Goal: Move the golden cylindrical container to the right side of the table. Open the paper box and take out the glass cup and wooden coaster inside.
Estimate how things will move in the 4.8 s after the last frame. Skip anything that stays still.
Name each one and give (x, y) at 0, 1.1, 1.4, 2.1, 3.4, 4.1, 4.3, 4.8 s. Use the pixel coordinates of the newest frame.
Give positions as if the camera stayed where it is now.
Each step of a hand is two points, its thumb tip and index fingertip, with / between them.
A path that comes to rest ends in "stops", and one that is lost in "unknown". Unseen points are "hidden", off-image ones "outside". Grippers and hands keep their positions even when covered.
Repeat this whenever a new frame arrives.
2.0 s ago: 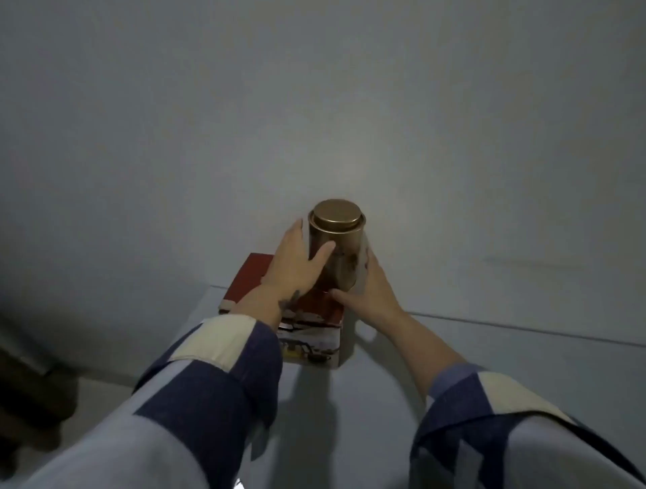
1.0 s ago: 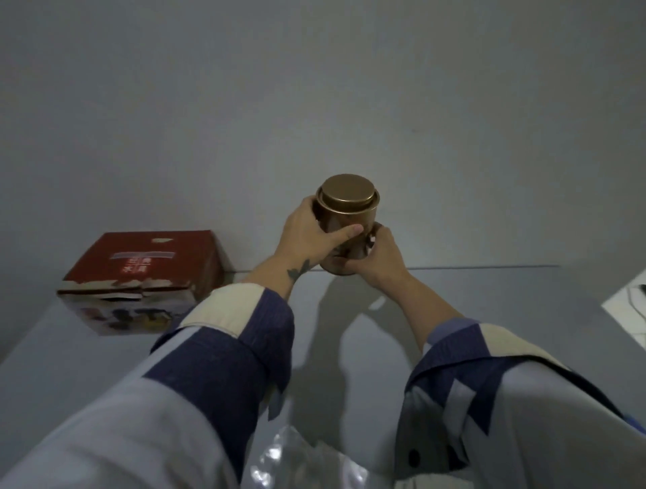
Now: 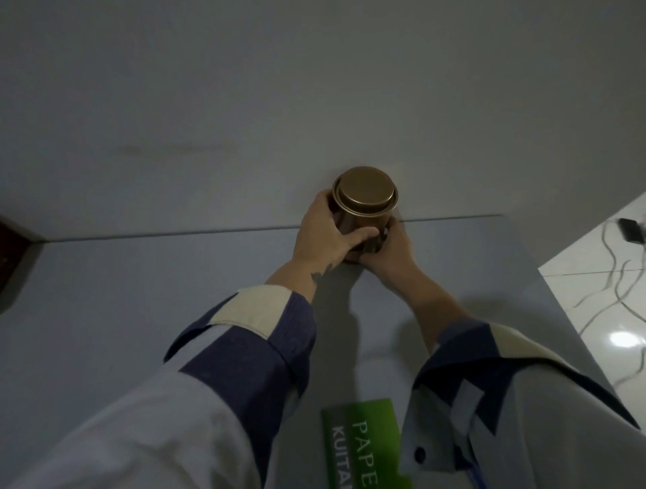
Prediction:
red cardboard box: (10, 254) (10, 254) (10, 254) (2, 248) outside outside outside outside
left hand: (378, 230)/(340, 194) outside outside outside outside outside outside outside
right hand: (350, 256)/(374, 220) outside outside outside outside outside outside outside

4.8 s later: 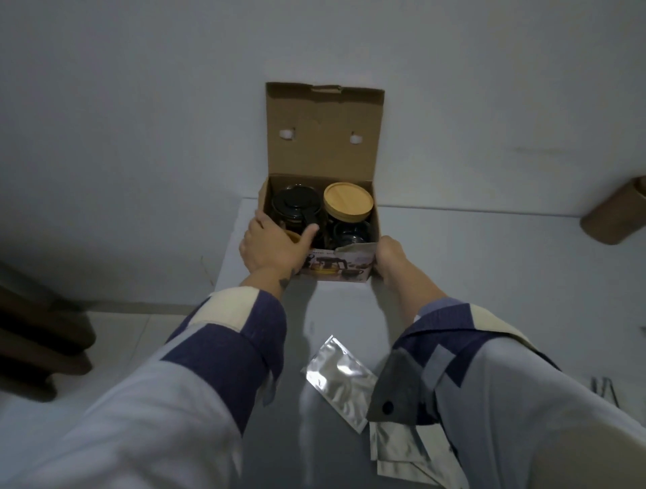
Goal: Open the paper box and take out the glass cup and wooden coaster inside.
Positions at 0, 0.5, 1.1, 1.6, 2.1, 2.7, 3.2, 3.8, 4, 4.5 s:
red cardboard box: (321, 224) (322, 225) (316, 224) (294, 221) (294, 221) (294, 221) (294, 221) (322, 220) stops
round wooden coaster: (348, 201) (343, 198) (382, 169) (510, 224) (530, 224) (550, 222) (543, 225) stops
round wooden coaster: (293, 237) (293, 237) (293, 237) (293, 237) (293, 237) (293, 237) (293, 237) (287, 237) (285, 241) (309, 224)
left hand: (312, 223)/(256, 210) (325, 247)/(256, 207) (331, 244)/(276, 194) (486, 263)/(460, 234) (515, 287)/(477, 243) (483, 263)/(469, 243) (370, 212)/(359, 190) (272, 235)/(269, 222) (271, 235)/(266, 216) (273, 236)/(271, 220)
right hand: (380, 243)/(364, 248) (324, 209)/(354, 189) (366, 176)/(395, 165) (505, 229)/(525, 220) (527, 230)/(543, 219) (522, 236)/(530, 211) (426, 210)/(411, 199) (295, 233)/(288, 231) (290, 239)/(293, 232) (301, 229)/(295, 233)

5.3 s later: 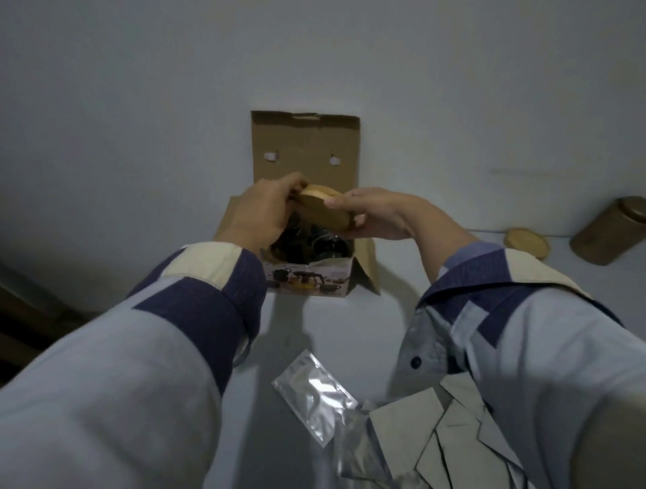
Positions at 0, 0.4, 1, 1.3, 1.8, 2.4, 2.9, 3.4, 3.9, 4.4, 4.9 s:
round wooden coaster: (323, 207) (422, 228) (462, 240) (460, 240) (463, 239) stops
glass cup with black handle: (331, 247) (331, 247) (331, 247) (331, 247) (331, 247) (331, 247) (326, 247) (331, 226) (407, 242) (493, 287) (497, 290)
left hand: (295, 199)/(308, 183) (408, 219)/(427, 196) (429, 285)/(408, 253) (428, 286)/(408, 252) (417, 282)/(407, 248) (312, 236)/(299, 207) (312, 260)/(288, 217) (309, 262)/(287, 218) (324, 229)/(313, 209) (441, 307)/(426, 276) (450, 338)/(424, 292)
right hand: (324, 207)/(327, 211) (413, 232)/(422, 233) (453, 248)/(466, 237) (446, 243)/(460, 234) (451, 244)/(464, 222) (347, 222)/(347, 207) (317, 260)/(340, 239) (318, 235)/(339, 208) (395, 244)/(423, 223) (483, 294)/(506, 273) (485, 302)/(508, 278)

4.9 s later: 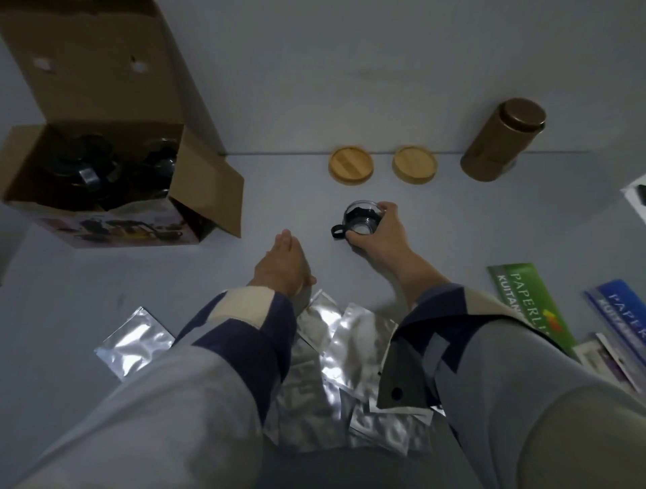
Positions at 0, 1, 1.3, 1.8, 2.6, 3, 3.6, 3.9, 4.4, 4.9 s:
glass cup with black handle: (144, 194) (144, 194) (147, 185) (152, 172) (168, 146) (240, 175) (376, 249) (370, 262) (364, 267) (364, 267)
left hand: (312, 278)/(290, 232) (95, 190)/(72, 151) (101, 198)/(69, 153) (103, 202)/(70, 152) (98, 203)/(68, 154) (131, 176)/(119, 137) (294, 292)/(288, 256) (302, 301)/(286, 251) (289, 270)/(281, 256) (129, 170)/(113, 135)
right hand: (347, 237)/(378, 207) (137, 171)/(138, 161) (151, 193)/(164, 187) (155, 197)/(169, 191) (124, 152)/(178, 123) (200, 181)/(251, 147) (353, 263)/(393, 235) (352, 276)/(388, 250) (352, 237)/(379, 219) (178, 167)/(181, 144)

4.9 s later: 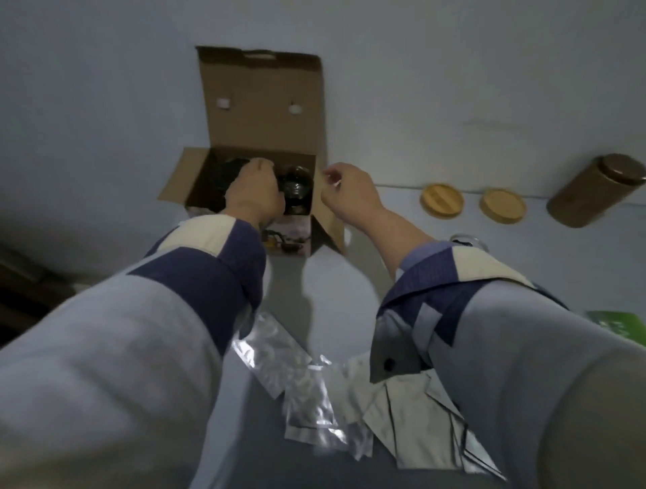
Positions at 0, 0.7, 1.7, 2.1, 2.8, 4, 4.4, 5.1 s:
glass cup with black handle: (296, 186) (289, 184) (425, 182) (530, 233) (524, 256) stops
glass cup with black handle: hidden hidden (291, 196) (291, 196) (291, 196) (291, 196) (284, 203) (283, 178)
left hand: (280, 191)/(270, 162) (262, 198)/(249, 161) (352, 204)/(349, 185) (422, 288)/(414, 251) (429, 306)/(416, 269) (251, 207)/(234, 173) stops
right hand: (325, 192)/(324, 173) (277, 195)/(305, 170) (405, 191)/(448, 162) (512, 239)/(556, 218) (503, 262)/(549, 249) (288, 196)/(282, 174) (291, 198)/(294, 190) (291, 193)/(284, 150)

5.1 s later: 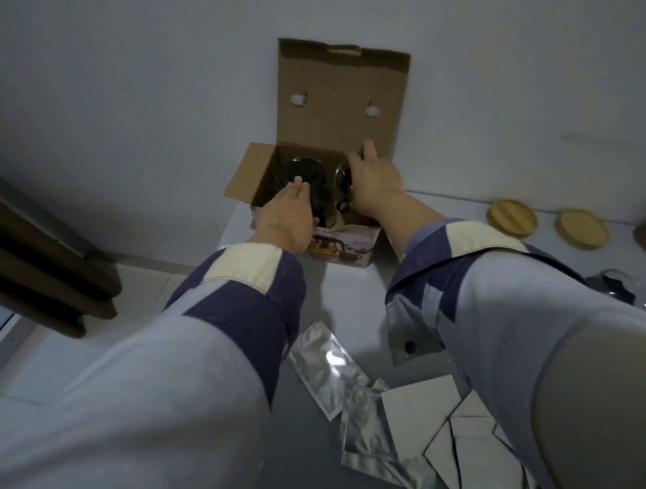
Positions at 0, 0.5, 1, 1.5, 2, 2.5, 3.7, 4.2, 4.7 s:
glass cup with black handle: (350, 184) (435, 191) (622, 281) (645, 349) (638, 354) (631, 353) (631, 353) hidden hidden
glass teapot with black lid: (302, 182) (302, 182) (302, 182) (302, 182) (302, 182) (302, 182) (305, 189) (381, 136) (436, 183)
left hand: (314, 213)/(303, 173) (336, 215)/(343, 166) (481, 315)/(478, 274) (498, 354)/(479, 316) (490, 349)/(476, 310) (456, 282)/(447, 261) (292, 214)/(265, 187) (293, 216)/(265, 189) (291, 214)/(261, 197)
right hand: (356, 200)/(353, 154) (414, 205)/(460, 160) (587, 289)/outside (613, 351)/outside (599, 360)/outside (589, 324)/(615, 279) (313, 194)/(323, 204) (409, 131)/(410, 144) (456, 179)/(450, 193)

